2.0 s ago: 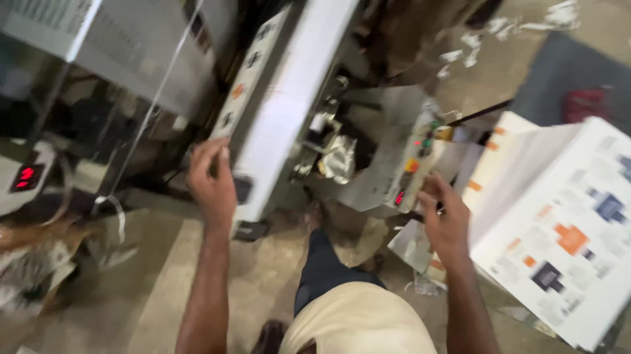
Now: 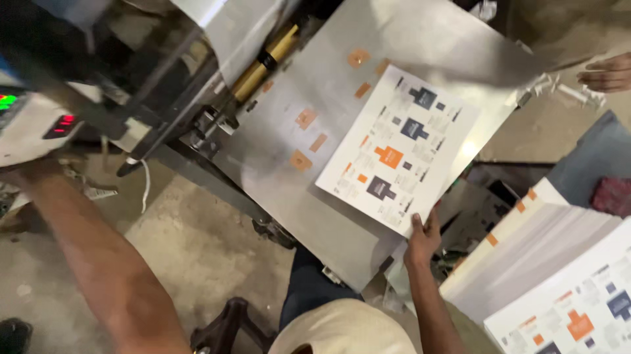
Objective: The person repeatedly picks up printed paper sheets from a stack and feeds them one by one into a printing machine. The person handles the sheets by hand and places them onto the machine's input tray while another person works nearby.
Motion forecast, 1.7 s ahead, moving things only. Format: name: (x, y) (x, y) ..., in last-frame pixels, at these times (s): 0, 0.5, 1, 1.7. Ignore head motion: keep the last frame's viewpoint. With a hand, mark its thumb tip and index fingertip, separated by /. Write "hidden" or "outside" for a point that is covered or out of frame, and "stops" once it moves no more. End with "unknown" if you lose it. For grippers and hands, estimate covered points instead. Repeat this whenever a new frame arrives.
printed sheet with orange and navy designs: (398, 148) (409, 187) (507, 275) (597, 324)
right hand: (417, 217)/(430, 209) (431, 248)/(445, 235) outside/(559, 339) outside

